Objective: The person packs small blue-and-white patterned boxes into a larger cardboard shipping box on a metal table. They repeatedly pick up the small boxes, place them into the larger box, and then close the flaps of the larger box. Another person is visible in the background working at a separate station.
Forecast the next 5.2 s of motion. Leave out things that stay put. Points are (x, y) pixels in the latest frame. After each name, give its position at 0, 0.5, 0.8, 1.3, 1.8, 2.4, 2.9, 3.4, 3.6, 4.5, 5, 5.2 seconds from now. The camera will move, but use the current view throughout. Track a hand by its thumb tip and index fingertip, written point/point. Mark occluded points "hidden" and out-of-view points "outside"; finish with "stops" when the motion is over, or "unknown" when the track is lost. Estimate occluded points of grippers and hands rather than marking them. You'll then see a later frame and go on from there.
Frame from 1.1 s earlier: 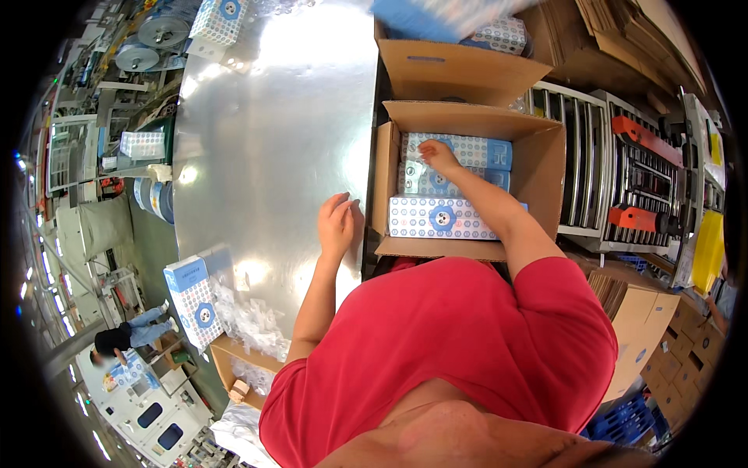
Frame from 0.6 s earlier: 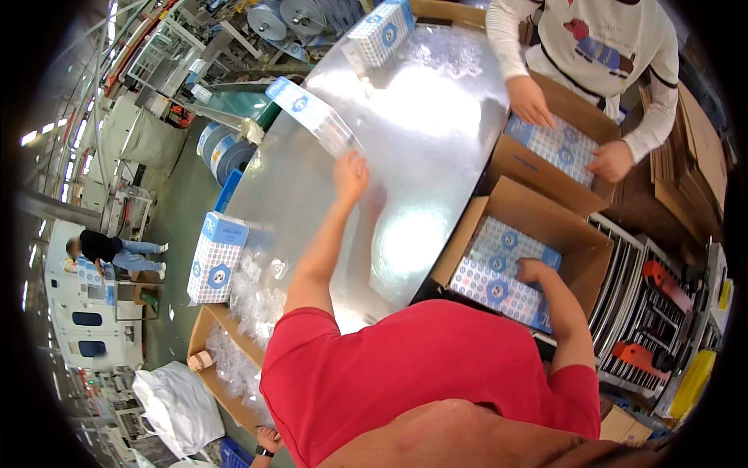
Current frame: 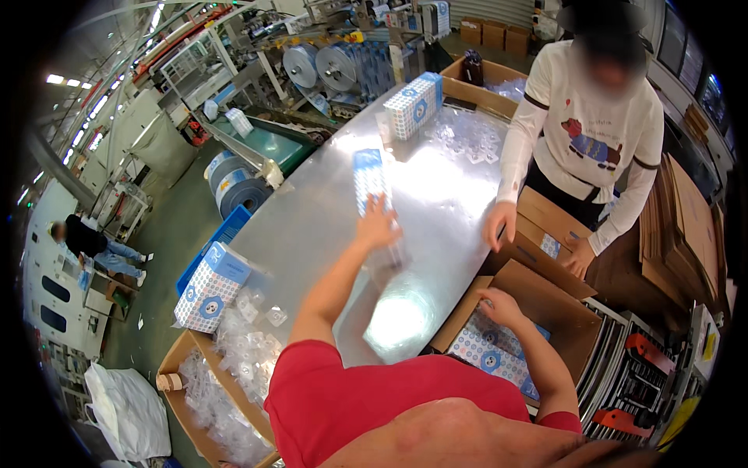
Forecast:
blue-and-white patterned tissue pack: (374, 193) (446, 289) (440, 293) (433, 288) (429, 283) (433, 290) (608, 324) (628, 336) (536, 311) (552, 325) hidden hidden
blue-and-white patterned tissue pack: (238, 122) (238, 122) (238, 122) (330, 164) (350, 198) (367, 227) (462, 258) (504, 337) (522, 341) (537, 352) (537, 352) hidden
cardboard shipping box: (520, 333) (520, 333) (520, 333) (520, 333) (520, 333) (520, 333) (520, 333) (520, 333) (520, 333) (544, 356) (552, 364) (548, 360)
left hand: (396, 231)/(392, 216) (420, 317)/(422, 316) (408, 276)/(412, 272) (360, 164)/(351, 153) (350, 216)/(349, 206) (361, 215)/(375, 188) (396, 267)/(398, 209) (499, 346)/(510, 335) (500, 348)/(517, 340) (501, 352)/(514, 337) (531, 332)/(543, 316) (506, 341)/(517, 324)
right hand: (483, 307)/(479, 292) (444, 305)/(416, 269) (444, 304)/(419, 269) (446, 306)/(421, 273) (443, 306)/(421, 274) (453, 293)/(424, 276) (618, 354)/(610, 335) (582, 375)/(605, 347) (537, 351)/(547, 319) (542, 401)/(551, 374) (563, 368)/(592, 371) (570, 363)/(585, 368)

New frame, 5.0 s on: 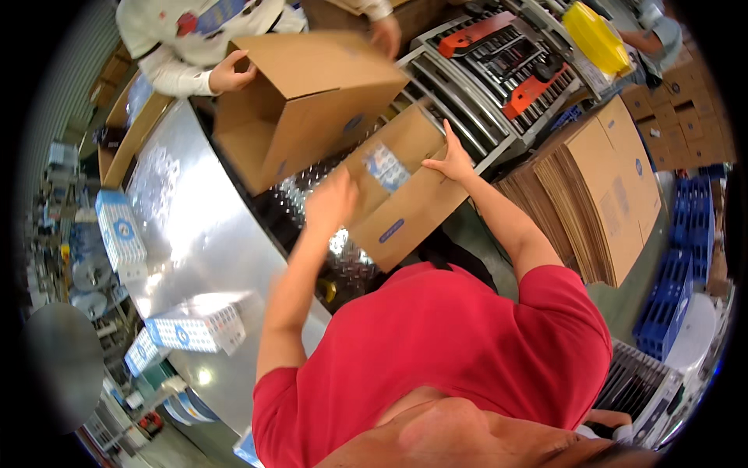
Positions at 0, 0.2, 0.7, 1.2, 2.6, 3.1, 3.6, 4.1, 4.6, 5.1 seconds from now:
cardboard shipping box: (403, 187) (396, 186) (450, 100) (490, 55) hidden hidden hidden hidden hidden hidden
cardboard shipping box: (614, 184) (614, 184) (614, 184) (614, 184) (441, 208) (446, 189) (349, 253) (379, 267) (387, 237) (426, 149)
left hand: (356, 197)/(344, 176) (358, 222)/(343, 204) (411, 126)/(395, 130) (460, 54)/(442, 55) (334, 264)/(338, 237) (388, 305)/(393, 312) (336, 267)/(346, 252) (290, 281)/(296, 263) (264, 271)/(292, 254) (356, 235)/(355, 234)
right hand: (425, 156)/(449, 120) (424, 145)/(441, 126) (460, 69)/(457, 55) (544, 126)/(550, 112) (432, 171)/(421, 145) (439, 98)/(448, 86) (422, 276)/(379, 241) (439, 246)/(394, 222) (442, 231)/(417, 194) (482, 96)/(474, 90)

